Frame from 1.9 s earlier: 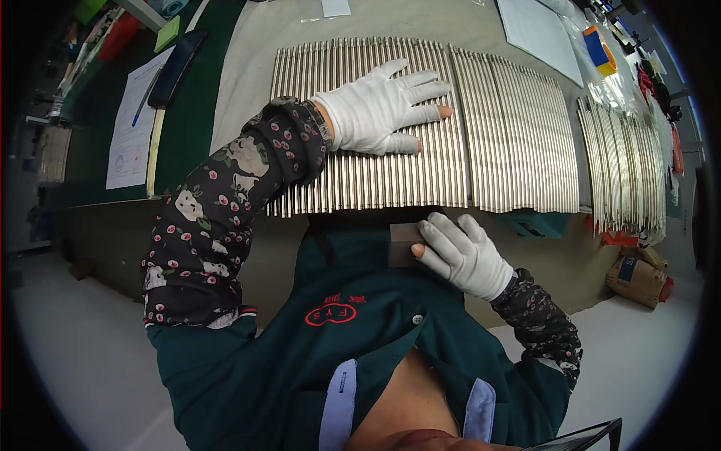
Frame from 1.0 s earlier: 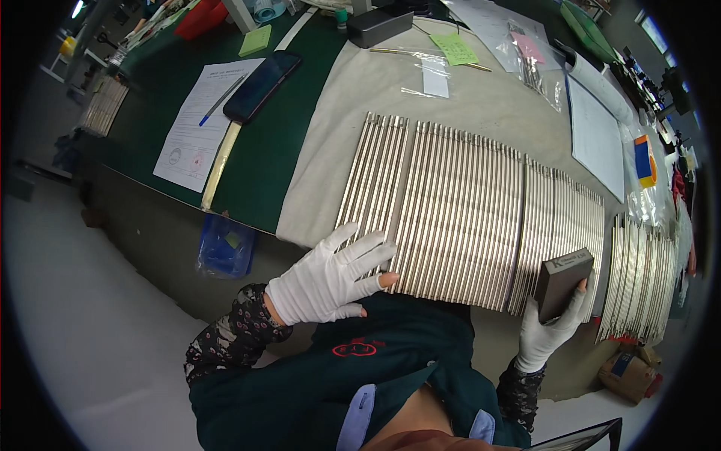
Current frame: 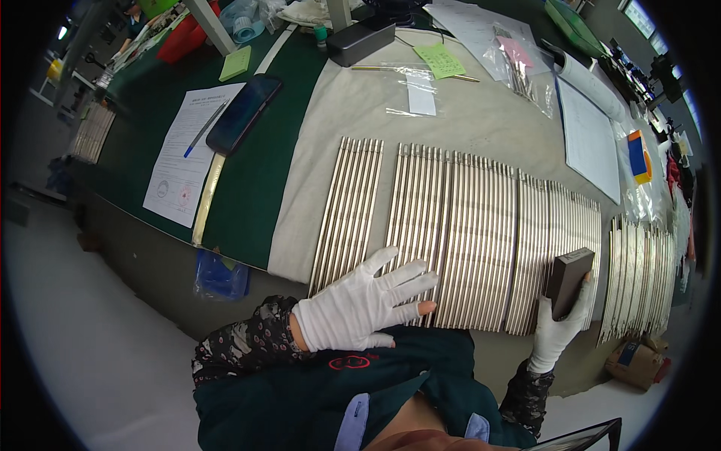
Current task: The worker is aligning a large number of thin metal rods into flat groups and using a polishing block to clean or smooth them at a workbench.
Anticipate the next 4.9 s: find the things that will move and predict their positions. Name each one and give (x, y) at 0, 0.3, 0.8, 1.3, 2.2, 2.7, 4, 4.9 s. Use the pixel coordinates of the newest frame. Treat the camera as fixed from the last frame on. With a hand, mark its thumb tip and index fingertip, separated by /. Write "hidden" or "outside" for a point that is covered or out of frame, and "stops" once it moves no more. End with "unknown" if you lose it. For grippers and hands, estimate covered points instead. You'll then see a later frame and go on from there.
dark brown polishing block: (569, 282) (567, 281) (563, 282) (560, 283) (571, 286) (575, 272) (529, 187) (496, 196)
left hand: (393, 346)/(433, 304) (380, 349)/(422, 300) (380, 312)/(429, 260) (408, 319)/(455, 273) (432, 320)/(482, 285) (435, 318)/(483, 283) (454, 307)/(489, 270) (449, 307)/(476, 271)
right hand: (549, 300)/(589, 276) (547, 299)/(586, 274) (544, 302)/(583, 275) (541, 303)/(581, 275) (553, 310)/(585, 279) (557, 298)/(593, 263) (508, 204)/(525, 171) (497, 215)/(514, 182)

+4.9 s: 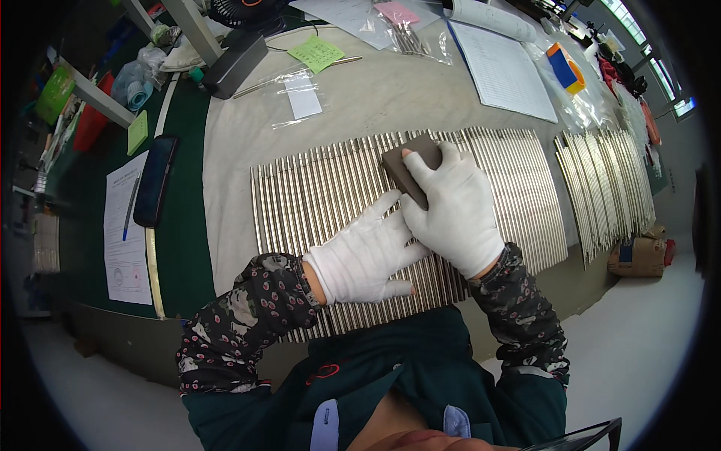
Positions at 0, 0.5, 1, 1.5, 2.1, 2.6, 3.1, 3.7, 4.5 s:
dark brown polishing block: (412, 167) (515, 172) (579, 236) (593, 241) (554, 238) (551, 259) (547, 257) (554, 255) (545, 172)
large row of thin metal rods: (406, 225) (413, 224) (431, 212) (447, 208) (452, 212) stops
left hand: (408, 292)/(424, 246) (407, 291)/(438, 240) (481, 296)/(509, 254) (500, 296)/(534, 260) (479, 139)/(482, 121) (486, 139)/(475, 127) (486, 138)/(473, 129) (495, 125)/(486, 121) (493, 128)/(483, 121)
right hand: (421, 186)/(427, 146) (513, 196)/(527, 156) (566, 254)/(590, 221) (579, 257)/(605, 229) (532, 264)/(568, 222) (517, 289)/(567, 242) (524, 287)/(564, 240) (527, 280)/(569, 238) (529, 189)/(546, 158)

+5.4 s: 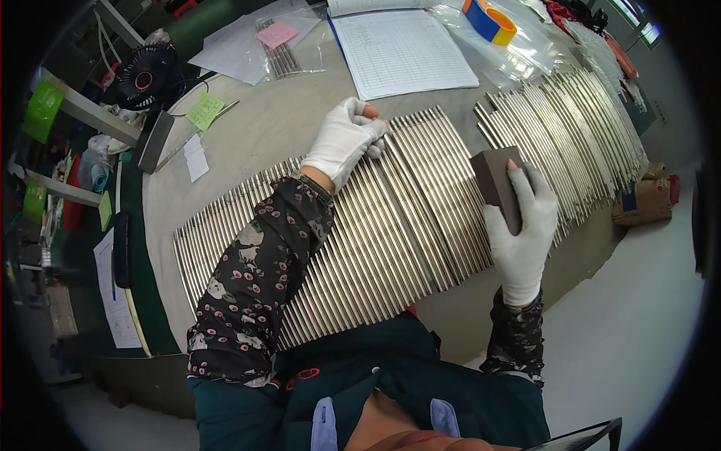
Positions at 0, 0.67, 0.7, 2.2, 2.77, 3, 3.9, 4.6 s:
dark brown polishing block: (499, 186) (564, 252) (564, 253) (498, 261) (485, 240) (520, 272) (503, 265) (488, 246)
large row of thin metal rods: (338, 230) (363, 231) stops
left hand: (386, 121)/(378, 115) (417, 214)/(433, 165) (416, 215)/(432, 165) (431, 207)/(441, 157) (436, 213)/(445, 158) (432, 213)/(443, 158) (422, 227)/(429, 164) (429, 225)/(433, 159)
right hand: (491, 208)/(514, 166) (547, 268)/(581, 236) (547, 268)/(581, 236) (480, 283)/(496, 243) (476, 268)/(485, 228) (500, 299)/(517, 259) (488, 289)/(505, 249) (476, 272)/(489, 234)

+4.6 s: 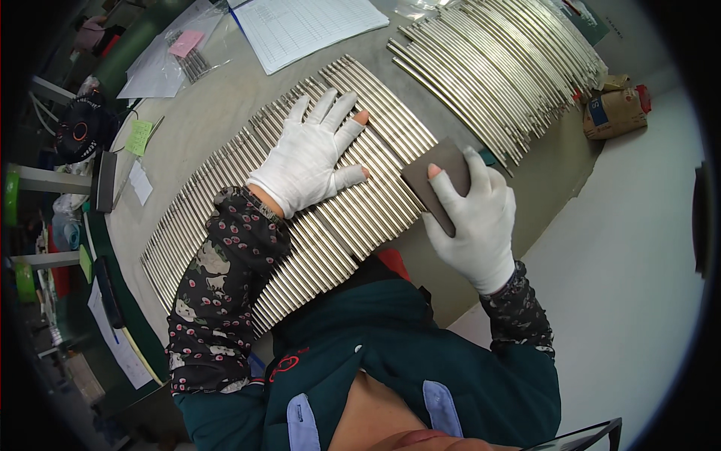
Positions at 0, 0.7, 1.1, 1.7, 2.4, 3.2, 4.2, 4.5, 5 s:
dark brown polishing block: (437, 184) (486, 213) (504, 183) (456, 53) (458, 64) (458, 64) (458, 64) (458, 64) (452, 48)
large row of thin metal rods: (302, 203) (306, 203) (307, 203) (292, 207) (277, 230) (279, 229) (278, 218) stops
thin metal rod: hidden hidden hidden hidden hidden hidden (312, 200) (312, 191) (320, 180)
right hand: (438, 216)/(437, 172) (478, 243)/(486, 201) (493, 205)/(510, 161) (446, 66)/(465, 36) (395, 168)/(381, 113) (389, 304)/(360, 261) (371, 258)/(371, 264) (381, 255)/(382, 256) (433, 69)/(464, 35)

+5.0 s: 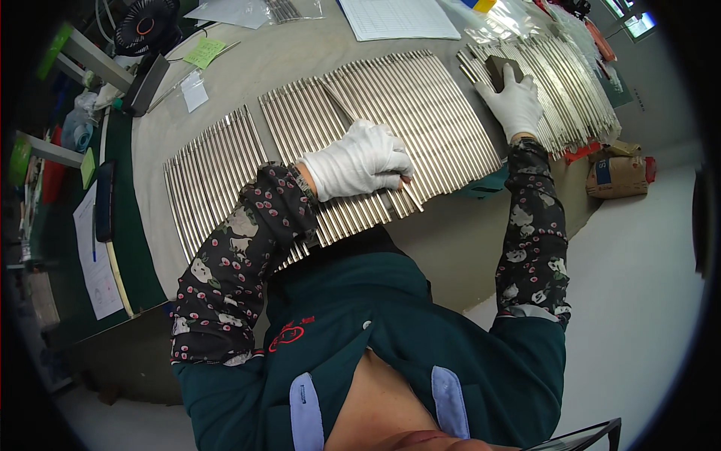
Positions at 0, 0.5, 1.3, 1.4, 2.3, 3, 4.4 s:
dark brown polishing block: (501, 72) (427, 229) (440, 210) (469, 197) (502, 142) (507, 68) (483, 67)
large row of thin metal rods: (329, 158) (329, 158) (329, 158) (329, 158) (329, 158) (328, 157) (325, 134)
thin metal rod: (375, 139) (376, 141) (374, 143) (377, 142) (372, 145) (354, 154) hidden
left hand: (403, 191)/(403, 180) (405, 189)/(402, 178) (401, 190)/(400, 179) (399, 191)/(399, 178) (392, 194)/(395, 182) (339, 221)/(354, 164) (253, 236)/(233, 179)
right hand: (481, 84)/(512, 65) (446, 251)/(443, 200) (440, 247)/(436, 205) (457, 229)/(460, 183) (495, 167)/(506, 130) (478, 96)/(495, 64) (438, 111)/(432, 77)

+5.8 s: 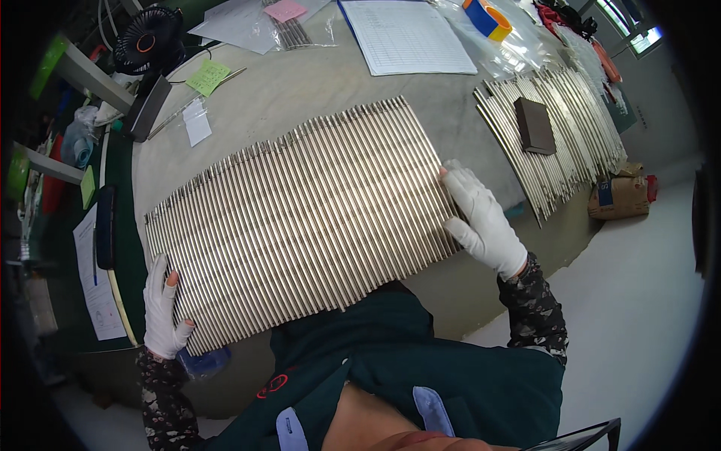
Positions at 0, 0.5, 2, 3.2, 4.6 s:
dark brown polishing block: (535, 126) (535, 126) (535, 126) (529, 121) (509, 168)
large row of thin metal rods: (310, 223) (314, 224) (318, 219) (327, 213) (327, 213)
thin metal rod: hidden hidden (410, 189) (465, 176) (465, 181)
left hand: (193, 324)/(172, 269) (191, 321)/(170, 269) (338, 168)/(346, 140) (450, 126)/(442, 128) (455, 129)/(442, 131)
right hand: (441, 223)/(448, 172) (463, 224)/(460, 200) (436, 273)/(441, 263) (517, 137)/(556, 118) (499, 190)/(512, 152)

